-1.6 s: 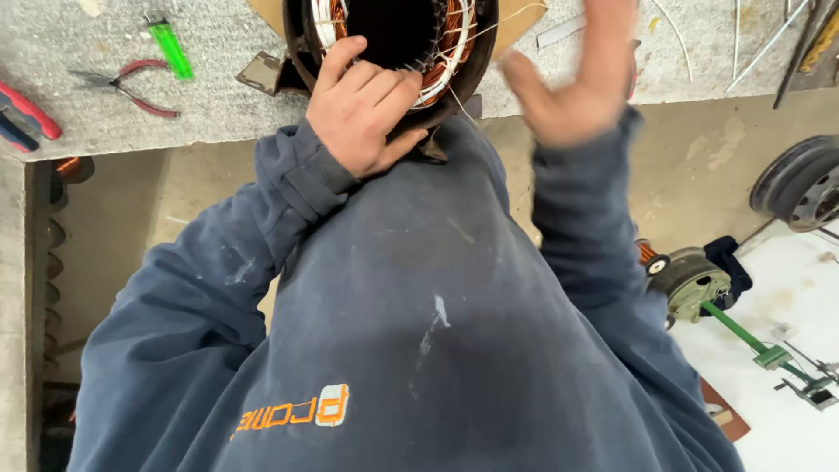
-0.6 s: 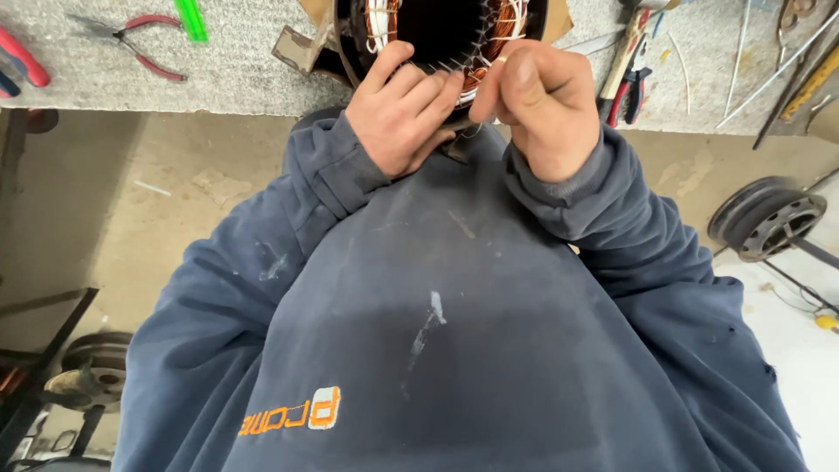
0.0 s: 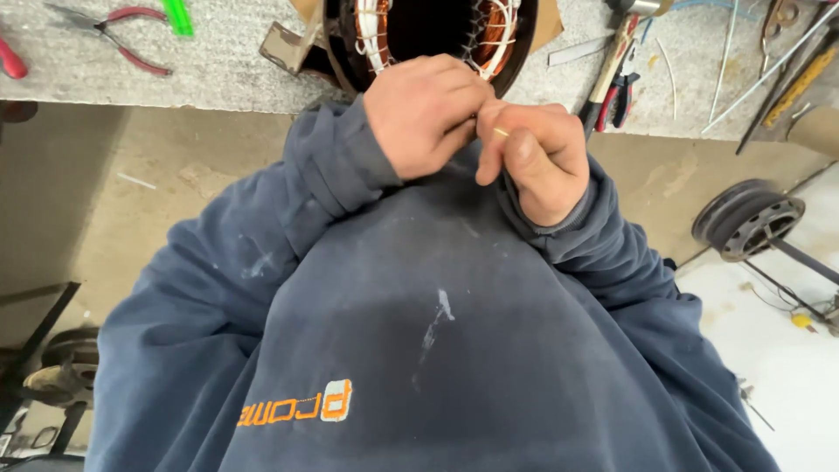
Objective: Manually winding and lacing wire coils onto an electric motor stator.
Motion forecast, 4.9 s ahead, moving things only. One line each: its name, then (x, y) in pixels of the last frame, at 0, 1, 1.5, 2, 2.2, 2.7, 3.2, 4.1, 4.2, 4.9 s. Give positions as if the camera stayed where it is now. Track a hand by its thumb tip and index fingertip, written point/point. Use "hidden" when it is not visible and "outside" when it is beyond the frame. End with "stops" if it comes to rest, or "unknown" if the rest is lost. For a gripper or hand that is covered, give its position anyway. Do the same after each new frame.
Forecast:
wooden stick tool: hidden hidden hidden hidden hidden outside outside (506, 105) (493, 102) (494, 98)
cream lacing cord: (499, 131) (518, 200) (525, 121) (546, 72) (570, 47) outside outside outside outside (508, 79)
left hand: (472, 131)/(488, 101) (474, 162)/(475, 144) (514, 130)/(509, 122) (528, 85)/(536, 73) (516, 102)/(528, 86) (556, 61)/(558, 77) (513, 41)/(513, 51) outside/(463, 19) (472, 11)/(460, 24) (484, 80)/(483, 72)
right hand: (517, 141)/(487, 174) (542, 212)/(512, 229) (521, 205)/(522, 179) (533, 96)/(546, 98) (559, 64)/(559, 60) outside outside (520, 144)/(532, 115) (512, 131)/(514, 106) (508, 137)/(509, 120)

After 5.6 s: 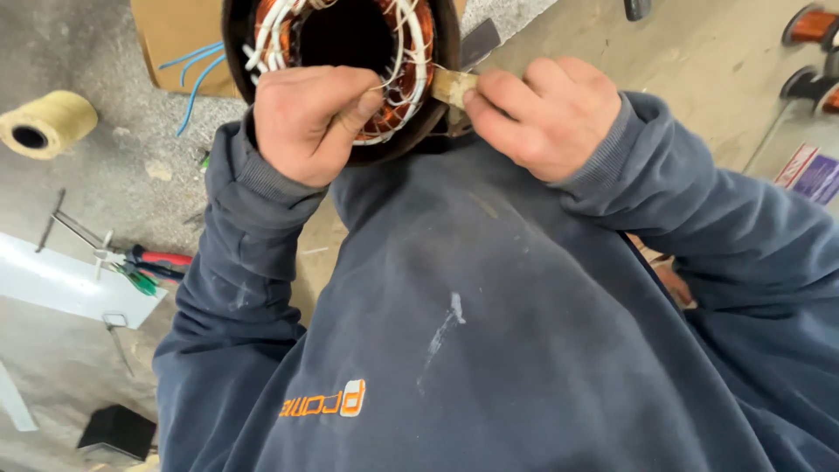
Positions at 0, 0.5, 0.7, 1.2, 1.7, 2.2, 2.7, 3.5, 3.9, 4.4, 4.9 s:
wooden stick tool: (459, 89) (469, 101) (462, 92) (442, 69) (446, 55) (450, 40) (440, 66) (425, 102) (440, 107) (408, 119) hidden
cream lacing cord: (391, 81) (418, 102) (429, 92) (333, 57) (383, 65) (328, 62) (352, 53) (320, 85) (385, 93) (329, 76) (345, 75)
left hand: (380, 97)/(376, 90) (406, 109)/(400, 101) (415, 110)/(413, 103) (341, 81)/(333, 88) (377, 90)/(369, 87) (341, 85)/(333, 95) (346, 83)/(351, 82) (332, 102)/(324, 112) (382, 121)/(378, 112) (327, 97)/(327, 96) (336, 104)/(337, 93)
right hand: (503, 111)/(470, 84) (472, 148)/(475, 124) (467, 141)/(473, 123) (483, 97)/(474, 79) (450, 122)/(452, 82) (468, 97)/(470, 79) (424, 109)/(422, 88) (458, 145)/(449, 129) (438, 148)/(440, 134) (439, 152)/(414, 136) (401, 134)/(396, 128)

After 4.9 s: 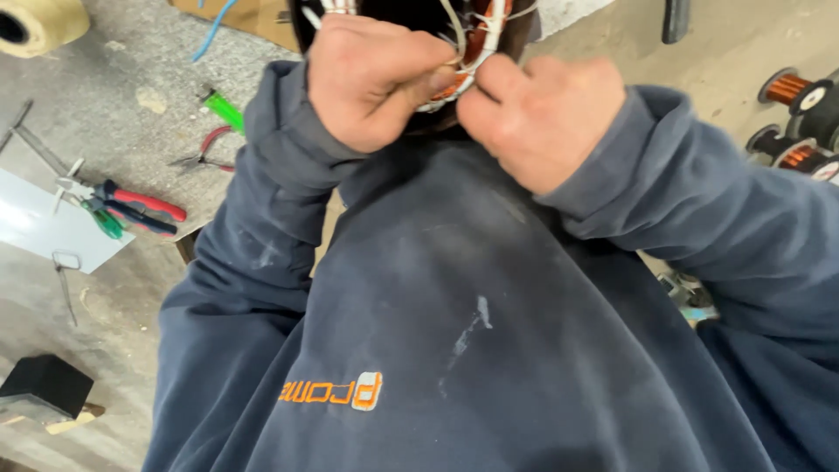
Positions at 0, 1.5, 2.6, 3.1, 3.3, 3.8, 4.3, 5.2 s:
wooden stick tool: hidden (524, 69) (548, 112) (589, 7) (569, 12) (561, 21) (554, 31) (554, 31)
cream lacing cord: (458, 39) (430, 40) (399, 58) (429, 83) (470, 90) (517, 138) (466, 136) (504, 133)
left hand: (438, 70)/(442, 59) (431, 77)/(426, 64) (421, 92)/(416, 96) (437, 101)/(426, 107) (463, 117)/(456, 116) (480, 133)/(485, 124) (464, 113)/(441, 75) (448, 100)/(429, 76)
right hand: (492, 116)/(489, 109) (559, 103)/(540, 86) (556, 135)/(557, 115) outside (575, 1)/outside (517, 175)/(541, 142) (513, 259)/(545, 238) (597, 206)/(613, 208)

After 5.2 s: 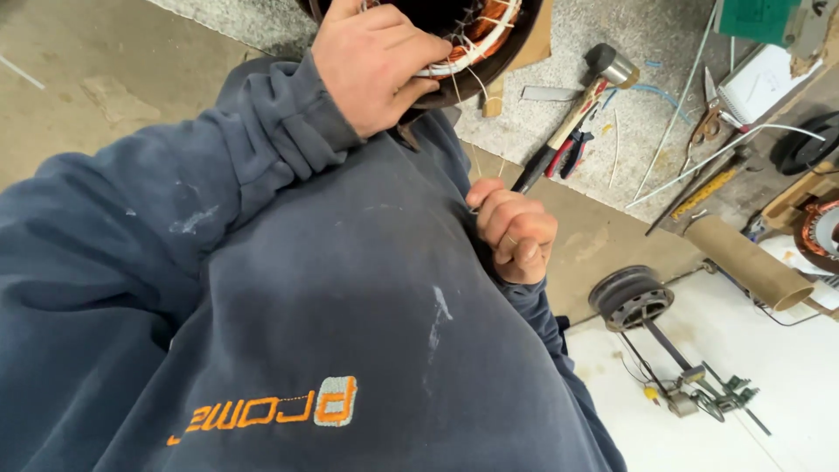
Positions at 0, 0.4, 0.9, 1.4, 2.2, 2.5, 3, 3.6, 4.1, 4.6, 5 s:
cream lacing cord: (472, 151) (525, 156) (465, 97) (455, 115) (456, 117) (450, 124) (451, 129) (479, 114) (472, 93) (509, 60) (489, 64)
left hand: (428, 85)/(435, 50) (429, 82)/(447, 47) (429, 80)/(449, 45) (431, 83)/(452, 51) (432, 96)/(451, 67) (433, 98)/(452, 70) (431, 96)/(453, 68) (433, 87)/(454, 62) (435, 73)/(457, 39) (453, 67)/(474, 22) (461, 65)/(479, 21)
right hand: (530, 252)/(507, 257) (584, 159)/(568, 148) (474, 78)/(488, 71) (486, 73)/(495, 61) (478, 87)/(493, 77) (479, 81)/(491, 83) (473, 90)/(482, 79) (502, 118)/(518, 105) (491, 92)/(500, 86) (516, 80)/(523, 72) (500, 60)/(496, 32)

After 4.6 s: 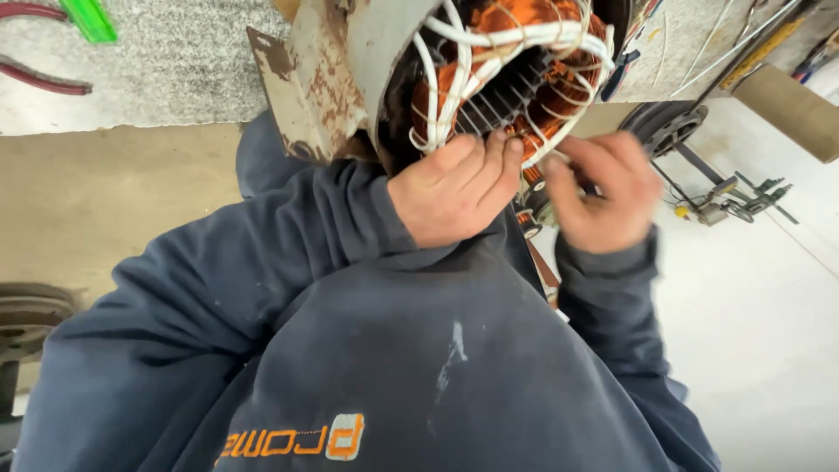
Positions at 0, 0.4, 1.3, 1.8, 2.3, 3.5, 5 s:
small red-handled needle-nose pliers: (29, 55) (29, 55) (29, 55) (29, 55) (29, 55) outside (560, 136)
cream lacing cord: (551, 155) (531, 171) hidden hidden hidden hidden (494, 219)
left hand: (493, 179)/(512, 136) (502, 177)/(517, 133) (483, 159)/(505, 137) (488, 149)/(501, 123) (505, 146)/(517, 116) (488, 113)/(506, 76) (478, 174)/(512, 145)
right hand: (558, 158)/(565, 151) (542, 161)/(535, 128) (524, 99)/(520, 91) (566, 65)/(584, 61) (578, 52)/(578, 35) (59, 4)/outside (631, 138)/(643, 129)

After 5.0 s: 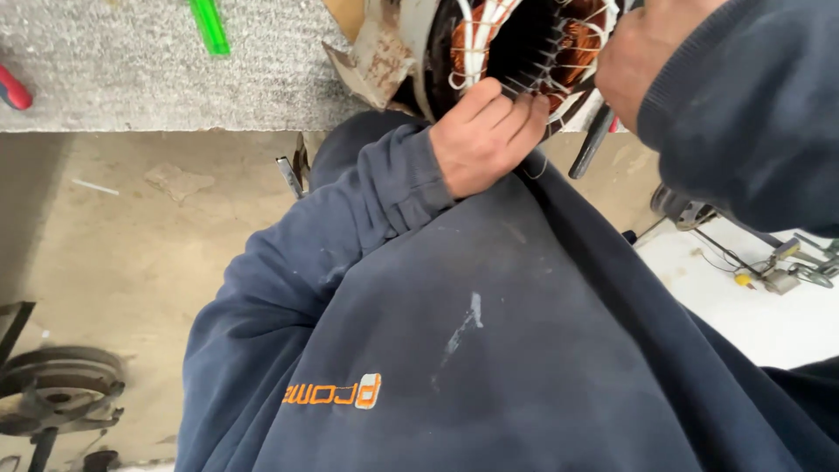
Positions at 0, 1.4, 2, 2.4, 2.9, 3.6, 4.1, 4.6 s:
small red-handled needle-nose pliers: (585, 87) (582, 125) (613, 30) (638, 23) stops
cream lacing cord: (539, 163) (546, 160) (544, 162) (544, 153) (545, 146) (549, 149) (543, 146) (675, 143)
left hand: (518, 127)/(542, 91) (520, 135)/(549, 103) (524, 135)/(547, 109) (521, 131)/(544, 102) (523, 125)/(547, 95) (527, 113)/(536, 90) (519, 108)/(537, 86) (517, 124)/(545, 92)
right hand: (648, 69)/(657, 60) (574, 136)/(578, 115) (604, 34)/(611, 20) (582, 116)/(600, 97) (573, 108)/(570, 112) (551, 63)/(565, 53) (554, 22)/(559, 28) (735, 242)/(735, 229)

